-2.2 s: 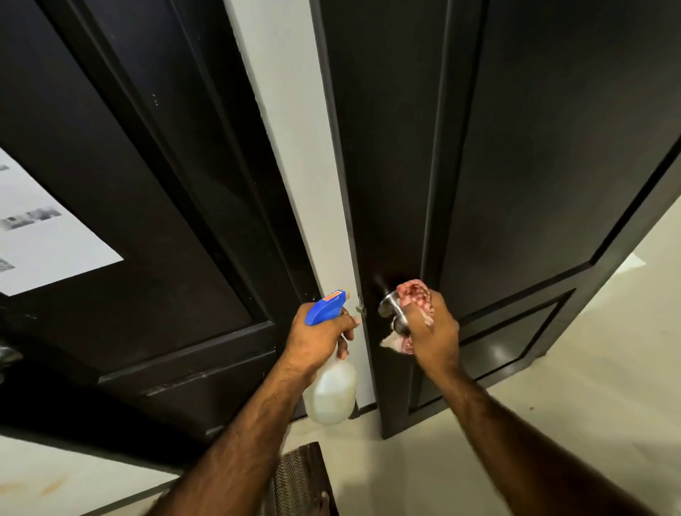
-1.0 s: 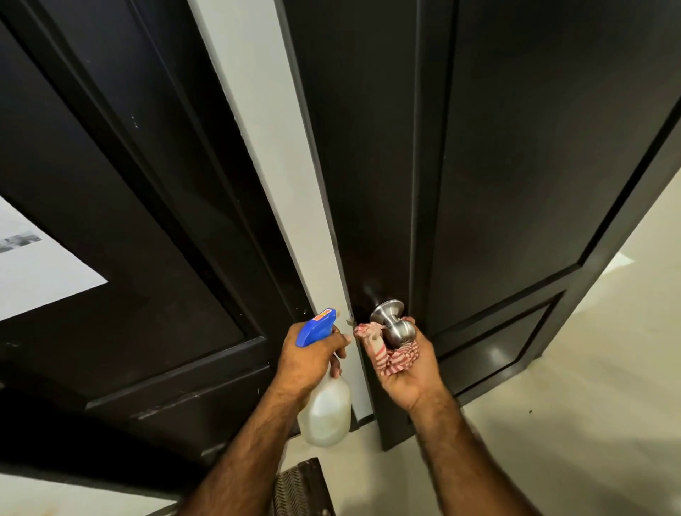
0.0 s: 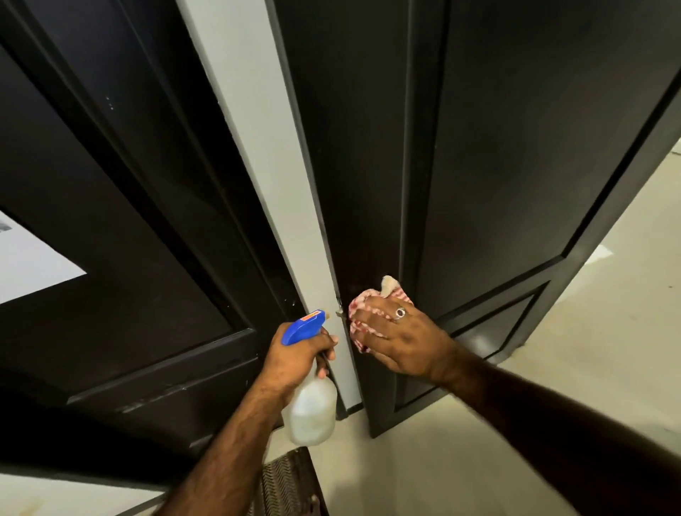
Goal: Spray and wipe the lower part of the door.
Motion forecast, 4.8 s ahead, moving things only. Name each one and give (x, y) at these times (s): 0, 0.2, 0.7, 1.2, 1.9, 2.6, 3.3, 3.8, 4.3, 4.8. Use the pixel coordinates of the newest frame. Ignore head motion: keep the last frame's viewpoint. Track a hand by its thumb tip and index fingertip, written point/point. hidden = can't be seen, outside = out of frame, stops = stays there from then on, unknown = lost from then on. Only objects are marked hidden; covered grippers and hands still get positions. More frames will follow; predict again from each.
white spray bottle with blue trigger head: (310, 386) (310, 386) (309, 385) (303, 367) (275, 358) (271, 351) (286, 381) (299, 382) (308, 378) (295, 381)
red and white checked cloth: (372, 306) (383, 302) (387, 303) (365, 315) (354, 345) (347, 317) (362, 314) (397, 301) (369, 306) (377, 297)
dark panelled door with silver knobs and chalk marks: (479, 181) (479, 181) (476, 186) (463, 179) (450, 198) (436, 199) (449, 193) (469, 191) (474, 198) (475, 189)
left hand: (329, 338)/(329, 351) (333, 337)/(331, 349) (331, 336)/(329, 349) (331, 325)/(327, 339) (311, 325)/(303, 337) (307, 317)/(301, 327) (314, 334)/(306, 349) (320, 333)/(321, 345) (328, 324)/(328, 339) (317, 329)/(315, 342)
right hand: (371, 343)/(358, 323) (381, 307)/(390, 293) (383, 295)/(392, 294) (356, 327)/(359, 304) (377, 339)/(370, 328) (331, 339)/(342, 319) (361, 344)/(361, 311) (388, 290)/(387, 297) (360, 322)/(375, 294) (370, 305)/(390, 288)

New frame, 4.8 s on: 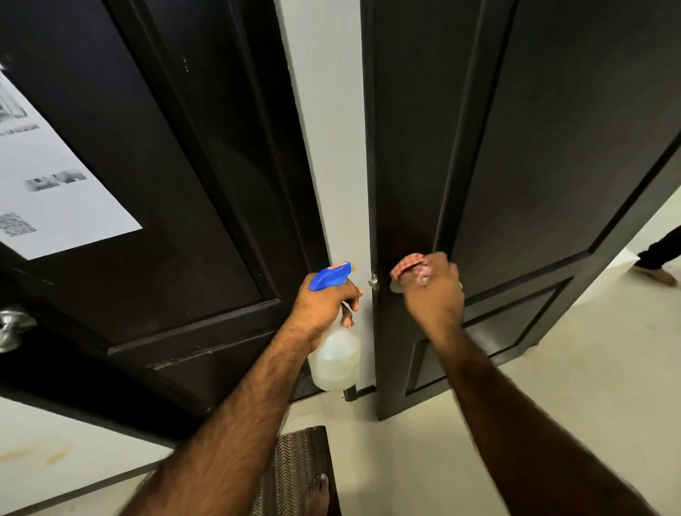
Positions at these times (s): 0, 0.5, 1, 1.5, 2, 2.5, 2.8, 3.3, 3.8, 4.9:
white spray bottle with blue trigger head: (334, 335) (329, 332) (338, 344) (381, 372) (436, 413) (511, 419) (566, 428) (618, 371) (633, 340) outside
red and white checked cloth: (411, 269) (428, 275) (420, 316) (491, 406) outside outside outside outside outside hidden
dark panelled door with silver knobs and chalk marks: (516, 170) (516, 170) (522, 167) (593, 188) outside outside outside outside outside outside
left hand: (356, 290)/(355, 301) (351, 285)/(349, 297) (362, 298)/(360, 310) (412, 334)/(417, 331) (496, 405)/(496, 401) (578, 411)/(566, 409) (647, 435)/(629, 429) outside outside unknown
right hand: (404, 276)/(423, 262) (419, 270)/(421, 274) (432, 276)/(412, 284) (514, 365)/(485, 371) outside outside outside outside outside unknown

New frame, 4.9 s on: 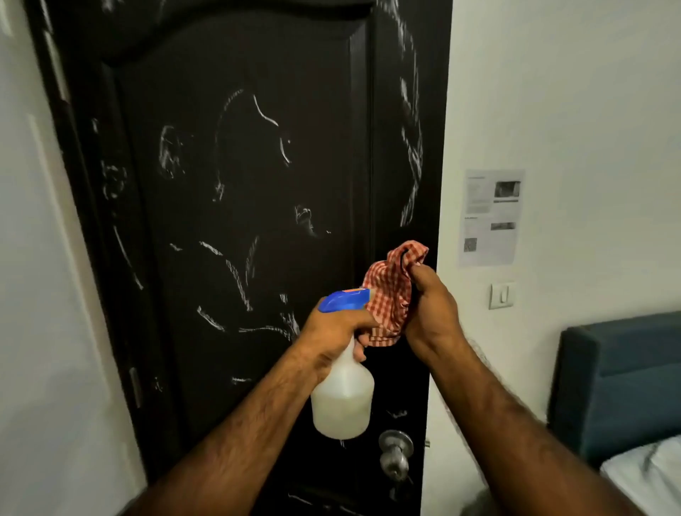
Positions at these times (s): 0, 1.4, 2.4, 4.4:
white spray bottle with blue trigger head: (343, 372) (256, 159) (286, 56) (231, 10)
red and white checked cloth: (390, 291) (375, 102) outside outside
left hand: (374, 320)/(369, 328) (280, 82)/(277, 106) outside/(305, 3) outside
right hand: (411, 268)/(397, 264) (357, 132)/(354, 99) outside outside

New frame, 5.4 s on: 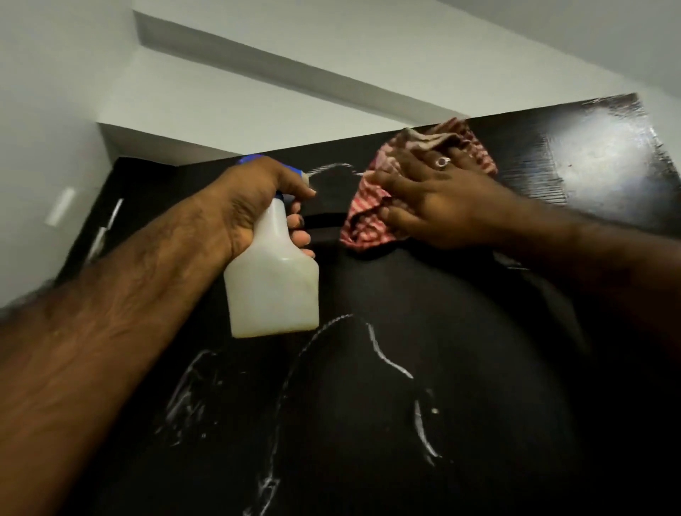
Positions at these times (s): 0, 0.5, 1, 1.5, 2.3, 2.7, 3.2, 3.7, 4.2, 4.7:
white spray bottle with blue trigger head: (271, 259) (182, 267) (159, 281) (157, 266) (3, 304) (11, 323) outside outside outside outside
red and white checked cloth: (410, 181) (286, 192) (303, 159) (313, 180) (192, 206) (146, 190) (134, 216) (121, 244) (115, 300) (98, 303)
left hand: (311, 200)/(300, 210) (224, 211)/(224, 209) (209, 233)/(208, 232) (199, 218)/(199, 208) (59, 247)/(61, 255) (57, 259)/(61, 263) unknown
right hand: (382, 206)/(373, 163) (258, 220)/(253, 186) (263, 206)/(263, 173) (272, 212)/(275, 174) (170, 226)/(165, 210) (110, 223)/(113, 188) unknown

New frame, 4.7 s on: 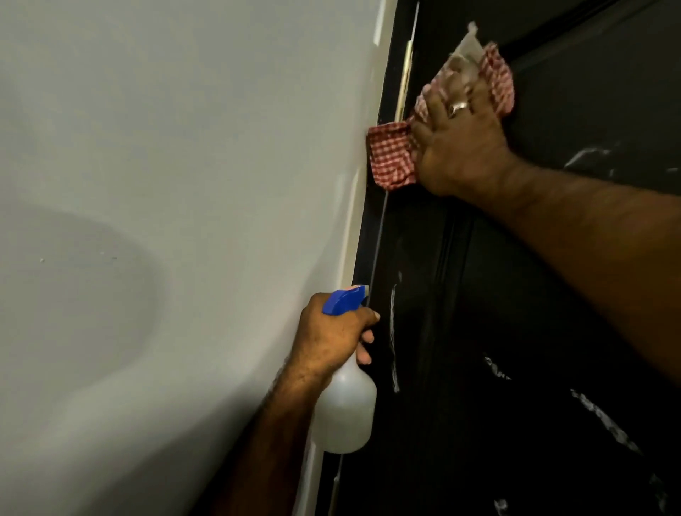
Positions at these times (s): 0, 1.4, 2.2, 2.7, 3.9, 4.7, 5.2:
white spray bottle with blue trigger head: (345, 380) (352, 386) (413, 326) (425, 235) outside outside outside
red and white checked cloth: (438, 117) (438, 299) (606, 73) (625, 41) outside hidden hidden
left hand: (368, 310)/(369, 317) (382, 318)/(383, 311) (449, 249)/(449, 251) (474, 156)/(475, 157) outside unknown
right hand: (413, 161)/(414, 109) (434, 322)/(415, 290) (572, 118)/(572, 74) (610, 62)/(571, 29) outside unknown

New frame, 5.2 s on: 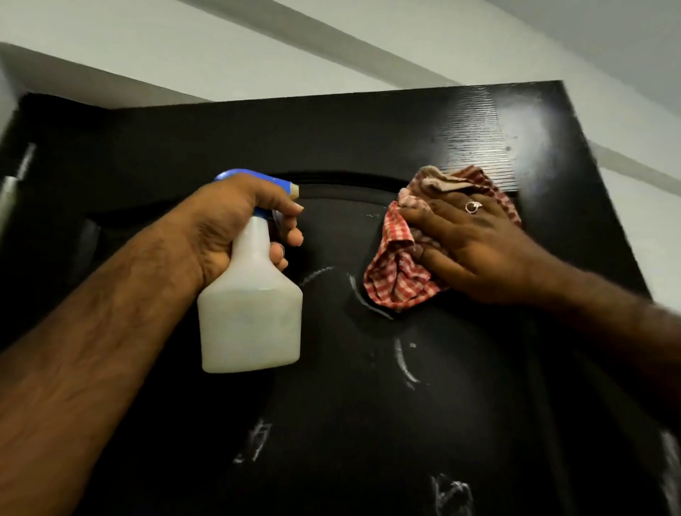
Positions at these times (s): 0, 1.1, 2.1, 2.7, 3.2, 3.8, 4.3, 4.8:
white spray bottle with blue trigger head: (251, 286) (130, 397) outside outside outside outside outside outside
red and white checked cloth: (434, 234) (295, 267) (356, 408) (298, 437) outside outside (253, 364) (465, 396)
left hand: (299, 218)/(295, 227) (204, 301)/(206, 313) (112, 437)/(99, 449) (109, 455)/(109, 462) outside outside (113, 475)/(110, 473) (272, 491)/(262, 511)
right hand: (418, 245)/(402, 206) (282, 291)/(257, 255) (331, 448)/(327, 376) (275, 471)/(268, 403) outside outside (221, 406)/(231, 342) (426, 432)/(432, 355)

